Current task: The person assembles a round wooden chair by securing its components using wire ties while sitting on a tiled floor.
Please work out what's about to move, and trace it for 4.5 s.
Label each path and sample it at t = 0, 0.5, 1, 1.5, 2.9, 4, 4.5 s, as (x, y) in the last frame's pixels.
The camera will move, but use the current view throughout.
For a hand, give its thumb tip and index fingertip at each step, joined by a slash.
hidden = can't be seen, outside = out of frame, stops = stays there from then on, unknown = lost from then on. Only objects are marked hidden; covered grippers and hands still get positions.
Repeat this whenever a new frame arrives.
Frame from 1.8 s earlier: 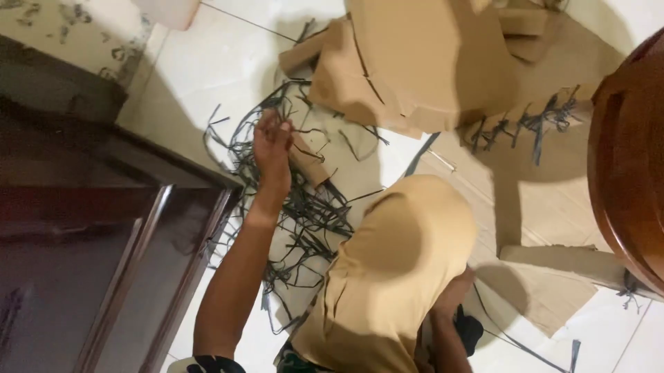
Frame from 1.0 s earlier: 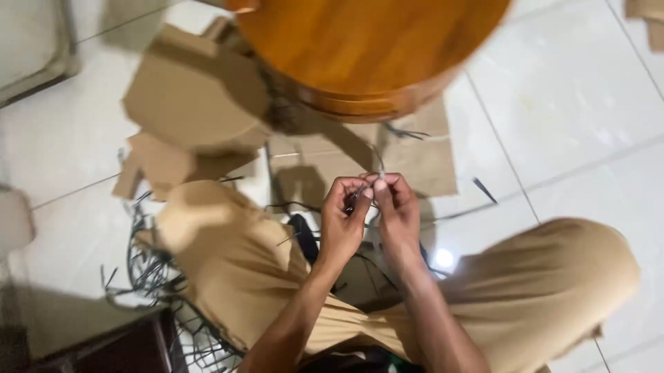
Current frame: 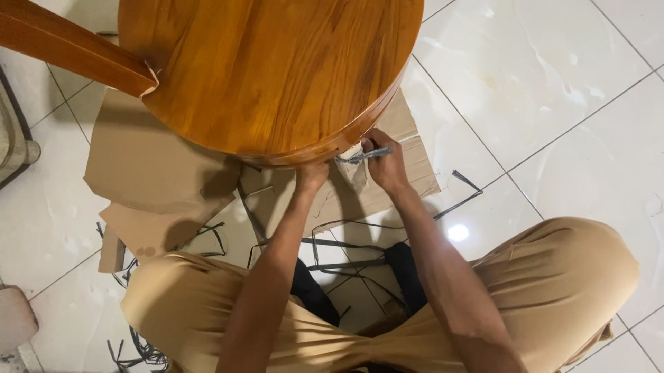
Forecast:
black plastic tie string: (358, 157) (346, 161) (338, 170) (331, 182) (324, 192) (335, 186) (332, 196)
left hand: (321, 154)/(320, 146) (328, 170)/(331, 172) (326, 186)/(331, 188) (326, 193)/(331, 195) (311, 190)/(310, 185) (330, 182)/(326, 194) (335, 180)/(334, 189)
right hand: (365, 141)/(360, 143) (370, 167)/(364, 171) (349, 187)/(345, 189) (337, 191)/(329, 190) (338, 188)/(327, 184) (339, 185)/(338, 187) (330, 187)/(331, 188)

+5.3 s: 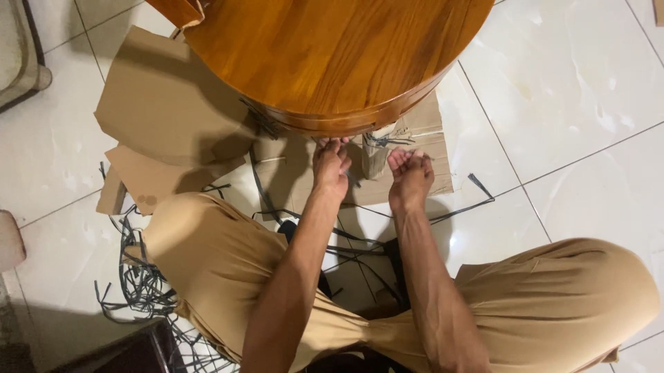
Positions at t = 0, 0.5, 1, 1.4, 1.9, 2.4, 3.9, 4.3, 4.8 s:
left hand: (335, 136)/(333, 138) (336, 134)/(337, 142) (342, 146)/(345, 154) (346, 171)/(315, 151) (369, 147)/(366, 147) (367, 148)/(367, 150) (373, 147)/(372, 149) (370, 148)/(366, 143) (371, 149)/(368, 144)
right hand: (423, 149)/(412, 153) (407, 155)/(421, 157) (389, 148)/(385, 151) (392, 144)/(384, 149) (392, 146)/(385, 152) (395, 150)/(391, 153) (372, 156)/(373, 164) (377, 154)/(373, 153) (384, 146)/(375, 154)

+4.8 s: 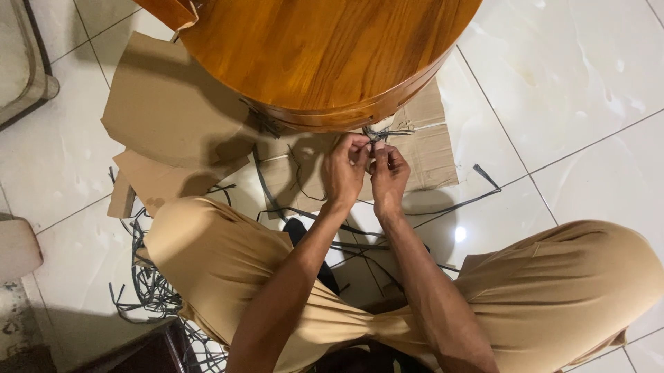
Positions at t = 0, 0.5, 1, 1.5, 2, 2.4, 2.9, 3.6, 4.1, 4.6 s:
thin black plastic tie string: (312, 198) (312, 198) (312, 198) (332, 194) (337, 195) (371, 183) (384, 178) (373, 151) (374, 151) (367, 148)
left hand: (367, 148)/(364, 143) (370, 149)/(369, 144) (356, 139)/(355, 138) (335, 173)/(332, 170) (330, 188)/(328, 189) (369, 197)/(372, 196) (379, 194)/(382, 190) (349, 147)/(348, 149) (350, 147)/(348, 144) (339, 144)/(343, 148)
right hand: (380, 145)/(371, 153) (381, 144)/(373, 156) (393, 142)/(386, 153) (381, 187)/(381, 189) (376, 191)/(373, 194) (381, 179)/(376, 181) (399, 173)/(392, 174) (387, 137)/(379, 135) (393, 155)/(388, 158) (382, 164)/(377, 166)

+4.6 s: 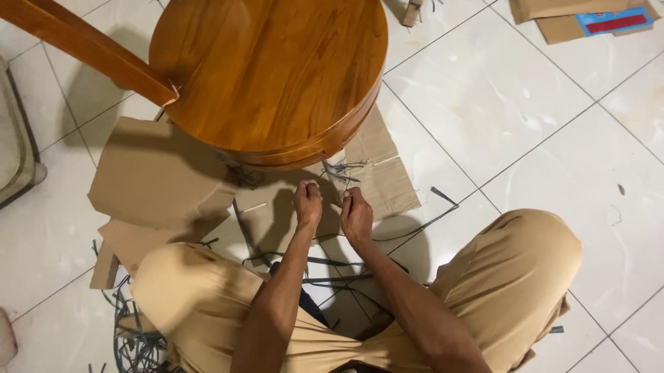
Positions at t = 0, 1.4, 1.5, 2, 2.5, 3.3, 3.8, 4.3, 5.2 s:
left hand: (312, 183)/(316, 186) (330, 186)/(333, 187) (330, 186)/(332, 186) (329, 186)/(332, 188) (317, 183)/(322, 185) (326, 191)/(331, 191) (329, 189)/(331, 192) (322, 179)/(335, 174) (338, 176)/(338, 181)
right hand: (349, 195)/(346, 197) (331, 211)/(327, 204) (331, 215)/(329, 209) (344, 194)/(339, 186) (341, 182)/(335, 180) (335, 180)/(332, 179) (331, 184)/(324, 177) (332, 181)/(327, 181) (335, 181)/(332, 182)

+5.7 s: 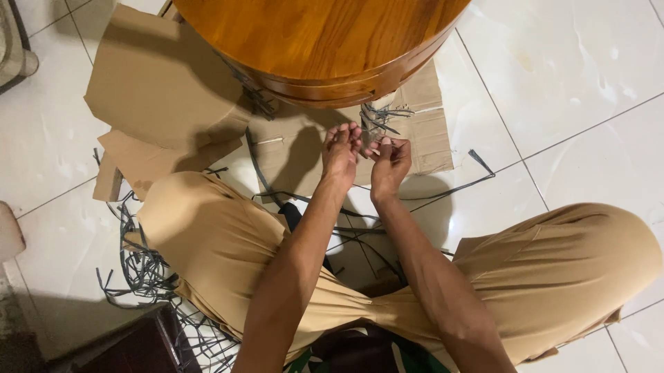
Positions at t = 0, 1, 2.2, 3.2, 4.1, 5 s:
left hand: (344, 125)/(346, 125) (363, 133)/(362, 134) (365, 139)/(365, 136) (365, 148)/(363, 144) (361, 154)/(360, 154) (362, 153)/(361, 150)
right hand: (389, 136)/(387, 141) (383, 146)/(386, 139) (371, 144)/(366, 149) (377, 144)/(374, 146) (376, 147)/(378, 151) (376, 150)/(371, 147)

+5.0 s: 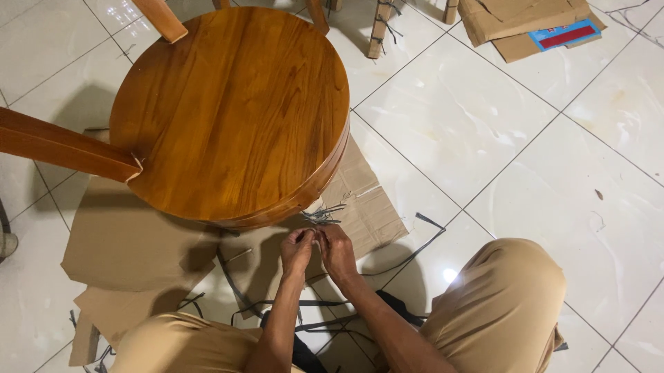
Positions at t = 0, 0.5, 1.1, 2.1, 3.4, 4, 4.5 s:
thin black plastic tie string: (314, 228) (314, 226) (318, 213) stops
left hand: (315, 233)/(314, 230) (313, 230)/(313, 226) (316, 218)/(315, 213) (298, 215)/(298, 213) (303, 253)/(287, 251) outside outside
right hand: (318, 232)/(314, 230) (315, 232)/(313, 229) (324, 215)/(321, 214) (352, 214)/(349, 218) (317, 284)/(320, 279) (320, 275)/(325, 269) (330, 274)/(336, 268)

